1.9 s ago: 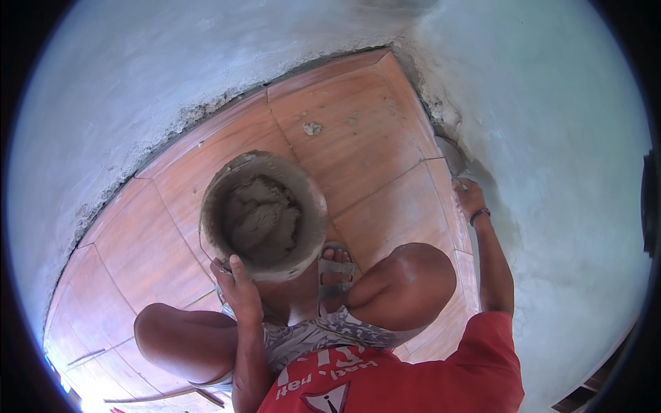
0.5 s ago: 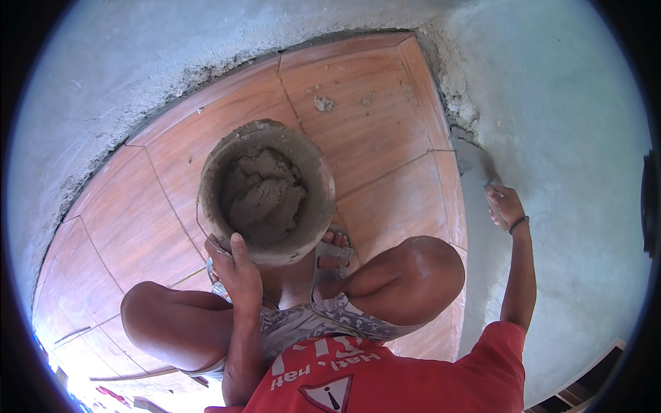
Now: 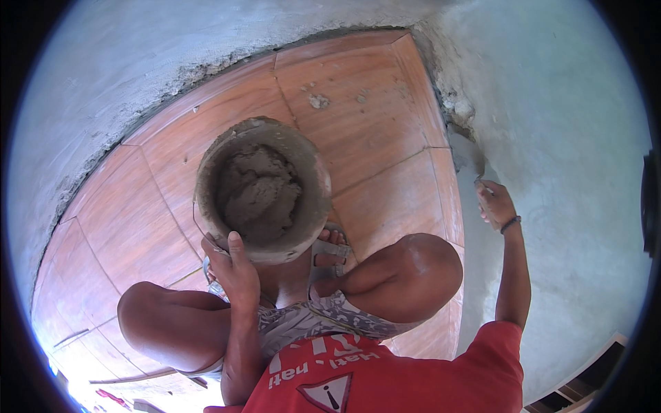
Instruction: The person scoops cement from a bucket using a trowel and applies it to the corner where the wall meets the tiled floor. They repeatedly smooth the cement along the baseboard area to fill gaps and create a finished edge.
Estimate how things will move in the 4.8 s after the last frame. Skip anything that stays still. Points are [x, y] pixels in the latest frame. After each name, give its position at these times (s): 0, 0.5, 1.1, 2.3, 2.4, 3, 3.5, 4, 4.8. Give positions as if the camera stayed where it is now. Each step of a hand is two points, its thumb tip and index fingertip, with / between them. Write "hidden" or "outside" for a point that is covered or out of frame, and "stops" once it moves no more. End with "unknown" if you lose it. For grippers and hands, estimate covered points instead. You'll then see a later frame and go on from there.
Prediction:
metal trowel with wooden handle: [472, 161] [475, 154] [361, 182] [292, 212] [293, 211] [364, 162] [439, 143] [452, 136] [458, 136]
left hand: [231, 233]/[211, 228] [234, 231]/[210, 229] [237, 229]/[215, 225] [237, 228]/[230, 228] [237, 228]/[231, 228] [215, 235]/[206, 229] [209, 237]/[213, 229] [210, 235]/[214, 229] [220, 235]/[214, 232]
right hand: [478, 188]/[477, 186] [488, 174]/[484, 176] [424, 198]/[406, 177] [345, 199]/[323, 189] [346, 201]/[325, 190] [385, 199]/[386, 179] [429, 188]/[434, 176] [450, 167]/[451, 159] [460, 173]/[461, 163]

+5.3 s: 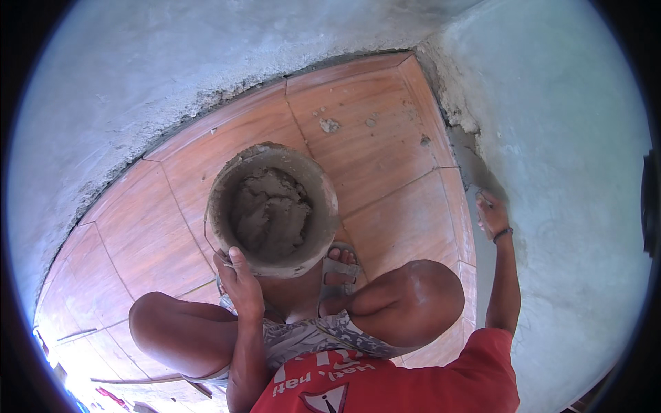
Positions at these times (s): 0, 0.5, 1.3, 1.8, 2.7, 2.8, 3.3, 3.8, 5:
metal trowel with wooden handle: [470, 171] [453, 158] [430, 165] [429, 155] [480, 156] [489, 161] [473, 173] [467, 165] [497, 166]
left hand: [232, 250]/[231, 248] [234, 248]/[231, 245] [230, 250]/[227, 247] [226, 251]/[229, 253] [235, 250]/[228, 246] [237, 250]/[229, 247] [240, 250]/[233, 247] [241, 251]/[232, 250] [245, 252]/[228, 249]
right hand: [478, 201]/[478, 195] [458, 191]/[460, 181] [422, 207]/[430, 194] [424, 188]/[431, 178] [489, 185]/[487, 179] [495, 190]/[493, 184] [475, 197]/[475, 193] [473, 197]/[473, 189] [499, 201]/[499, 193]

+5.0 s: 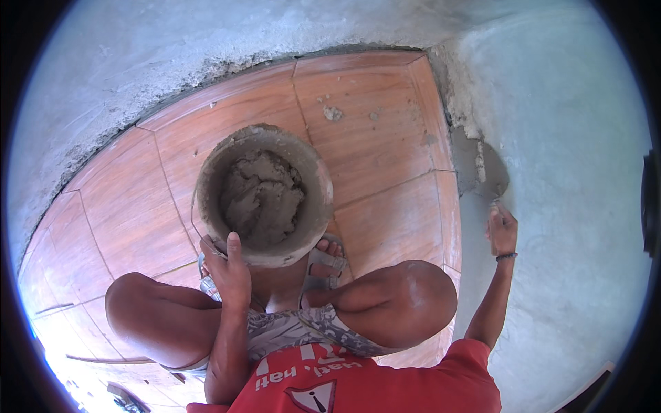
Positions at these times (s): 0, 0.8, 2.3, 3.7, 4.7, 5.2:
metal trowel with wooden handle: [494, 176] [306, 216] [436, 154] [498, 162] [476, 143] [461, 143]
left hand: [232, 235]/[214, 230] [242, 233]/[224, 232] [210, 235]/[217, 230] [213, 233]/[219, 234] [215, 232]/[221, 239] [218, 230]/[222, 238]
right hand: [492, 210]/[492, 202] [360, 185]/[344, 176] [428, 196]/[437, 183] [479, 198]/[484, 191] [472, 173]/[474, 169] [461, 168]/[462, 166]

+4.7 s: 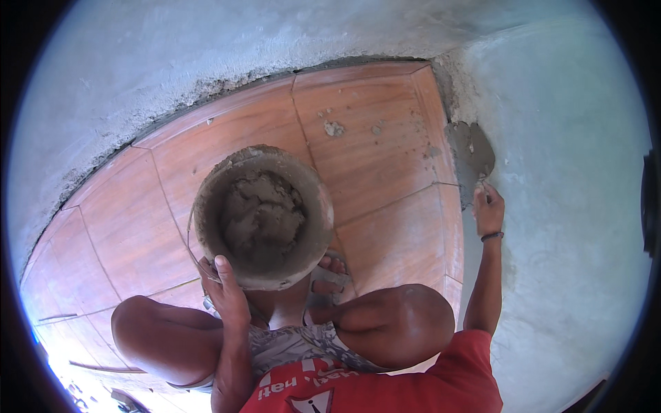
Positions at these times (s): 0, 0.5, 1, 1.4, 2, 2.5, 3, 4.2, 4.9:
metal trowel with wooden handle: [481, 157] [465, 156] [472, 170] [474, 158] [494, 170] [331, 231] [296, 246] [444, 184] [504, 182]
left hand: [217, 257]/[223, 261] [220, 255]/[224, 260] [219, 256]/[222, 258] [218, 255]/[223, 259] [227, 256]/[218, 254] [236, 255]/[227, 252] [243, 254]/[230, 248] [208, 258]/[217, 247] [210, 258]/[219, 251]
right hand: [476, 188]/[478, 184] [465, 182]/[466, 180] [468, 204]/[472, 196] [474, 187]/[474, 184] [487, 218]/[490, 206] [392, 216]/[376, 205] [344, 222]/[328, 213] [446, 216]/[451, 210] [494, 218]/[495, 212]

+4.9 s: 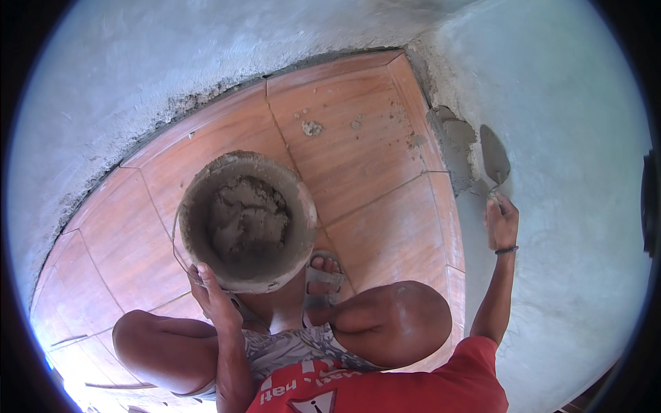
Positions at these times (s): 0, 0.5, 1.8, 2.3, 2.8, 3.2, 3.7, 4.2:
metal trowel with wooden handle: [495, 162] [468, 141] [455, 134] [460, 153] [456, 154] [483, 133] [351, 201] [292, 235]
left hand: [199, 266]/[209, 259] [203, 263]/[213, 260] [207, 261]/[212, 258] [205, 262]/[211, 262] [209, 261]/[209, 256] [207, 263]/[210, 258] [217, 258]/[206, 252] [221, 256]/[211, 247]
right hand: [488, 201]/[489, 194] [474, 167]/[476, 167] [461, 166]/[463, 160] [466, 182]/[468, 179] [466, 185]/[470, 176] [488, 165]/[490, 160] [415, 218]/[405, 198] [323, 198]/[317, 191]

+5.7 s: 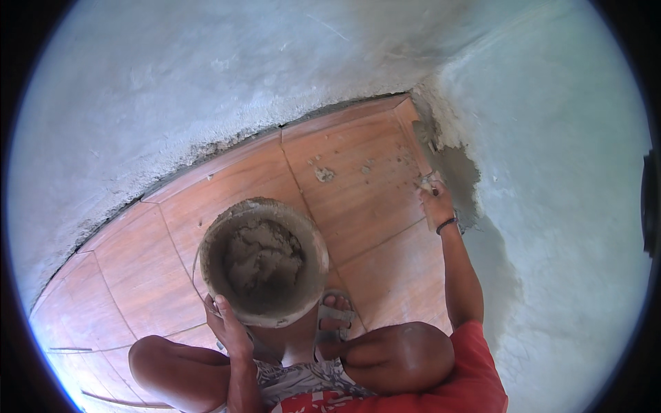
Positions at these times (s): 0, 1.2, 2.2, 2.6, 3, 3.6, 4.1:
metal trowel with wooden handle: [424, 151] [460, 150] [456, 131] [449, 151] [458, 159] [457, 169] [441, 147]
right hand: [419, 191]/[423, 187] [454, 184]/[457, 175] [459, 158]/[458, 161] [453, 178]/[453, 181] [456, 189]/[456, 189] [457, 194]/[458, 194] [436, 172]/[438, 172]

